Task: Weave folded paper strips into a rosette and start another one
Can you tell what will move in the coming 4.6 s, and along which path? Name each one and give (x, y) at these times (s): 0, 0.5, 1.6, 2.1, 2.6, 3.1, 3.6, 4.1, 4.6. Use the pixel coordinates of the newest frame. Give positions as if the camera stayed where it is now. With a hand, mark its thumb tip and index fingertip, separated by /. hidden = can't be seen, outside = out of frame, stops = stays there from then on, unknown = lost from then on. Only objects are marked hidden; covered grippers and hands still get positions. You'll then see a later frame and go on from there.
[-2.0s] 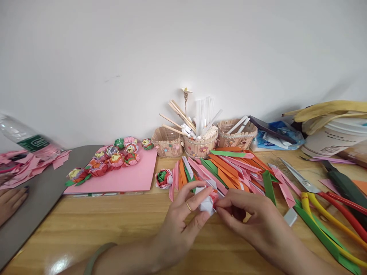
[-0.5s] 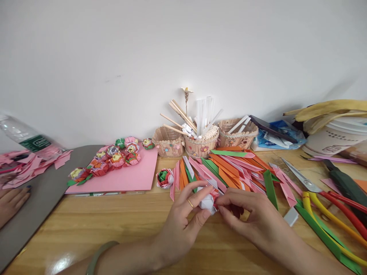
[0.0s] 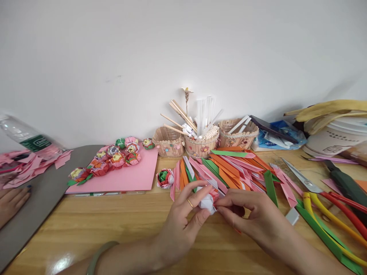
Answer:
white, pink and orange paper rosette: (210, 201) (210, 202) (211, 203) (208, 196) (202, 192) (210, 198) (213, 204) (210, 196) (211, 200)
left hand: (207, 211)/(214, 187) (208, 214)/(216, 190) (208, 212)/(217, 189) (204, 203)/(211, 186) (199, 198)/(201, 179) (199, 192)/(208, 181) (201, 193)/(214, 185) (209, 211)/(206, 182) (213, 217)/(209, 189)
right hand: (218, 205)/(216, 217) (216, 206)/(218, 217) (217, 208)/(219, 219) (223, 205)/(217, 209) (226, 208)/(209, 199) (227, 197)/(217, 191) (226, 201)/(217, 200) (223, 198)/(216, 205) (221, 201)/(218, 211)

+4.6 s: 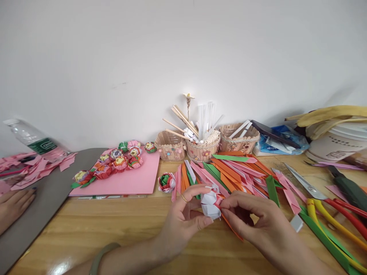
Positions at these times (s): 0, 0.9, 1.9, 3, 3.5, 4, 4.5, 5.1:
white, pink and orange paper rosette: (212, 205) (211, 203) (213, 209) (209, 202) (205, 195) (207, 198) (208, 200) (208, 201)
left hand: (214, 223)/(211, 194) (211, 220)/(208, 194) (214, 226)/(211, 201) (210, 215)/(206, 186) (206, 207)/(199, 184) (207, 214)/(201, 185) (208, 219)/(206, 197) (204, 217)/(206, 200)
right hand: (223, 207)/(219, 216) (220, 206)/(217, 221) (218, 214)/(224, 226) (223, 209)/(217, 216) (227, 214)/(209, 206) (231, 211)/(215, 207) (223, 209)/(214, 213) (218, 210)/(214, 216)

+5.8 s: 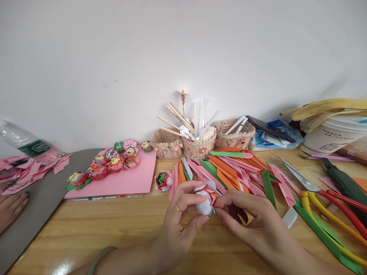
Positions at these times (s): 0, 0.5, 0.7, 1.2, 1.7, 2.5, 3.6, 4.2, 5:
white, pink and orange paper rosette: (206, 200) (200, 207) (199, 207) (200, 208) (204, 200) (205, 200) (209, 207) (208, 208) (200, 197)
left hand: (203, 217)/(207, 202) (207, 216)/(203, 203) (206, 216)/(205, 202) (206, 224)/(206, 198) (214, 222)/(207, 186) (212, 221)/(203, 181) (217, 233)/(210, 183) (217, 228)/(211, 183) (211, 213)/(200, 182)
right hand: (219, 208)/(217, 219) (216, 217)/(210, 227) (215, 216)/(209, 224) (215, 211)/(210, 220) (217, 207)/(214, 216) (221, 208)/(213, 215) (220, 214)/(217, 224) (218, 216)/(219, 223) (219, 216)/(206, 205)

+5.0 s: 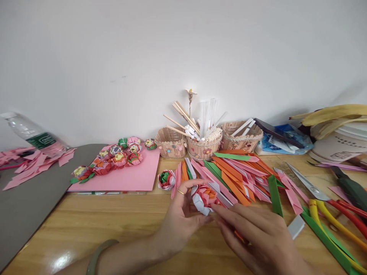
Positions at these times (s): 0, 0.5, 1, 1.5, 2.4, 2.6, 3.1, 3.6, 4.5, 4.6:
white, pink and orange paper rosette: (205, 199) (204, 197) (210, 199) (212, 203) (211, 202) (211, 203) (210, 200) (208, 199) (210, 201) (210, 201)
left hand: (215, 216)/(205, 184) (214, 218)/(204, 184) (214, 220)/(204, 183) (214, 220)/(210, 186) (213, 218)/(211, 186) (213, 219)/(212, 187) (212, 216)/(209, 185) (211, 213)/(207, 183) (215, 216)/(211, 184) (216, 216)/(211, 184)
right hand: (224, 220)/(211, 208) (230, 222)/(213, 215) (224, 205)/(220, 212) (227, 210)/(221, 214) (222, 207)/(220, 214) (222, 206)/(220, 213) (223, 205)/(218, 211) (219, 198)/(213, 204) (219, 203)/(218, 211) (221, 205)/(218, 210)

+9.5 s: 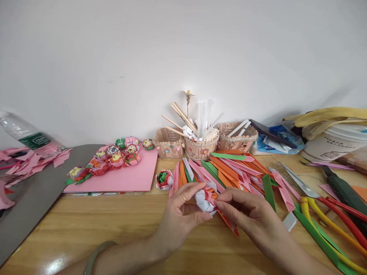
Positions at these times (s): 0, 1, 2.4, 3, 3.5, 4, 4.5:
white, pink and orange paper rosette: (206, 199) (209, 202) (200, 193) (206, 197) stops
left hand: (212, 215)/(208, 184) (210, 215)/(211, 186) (205, 203)/(198, 180) (198, 194)/(201, 180) (196, 192)/(205, 183) (210, 213)/(208, 182) (208, 206)/(207, 183)
right hand: (214, 201)/(216, 214) (211, 210)/(219, 215) (222, 216)/(209, 203) (220, 197)/(215, 198) (217, 203)/(216, 210) (220, 201)/(216, 212) (220, 201)/(212, 205)

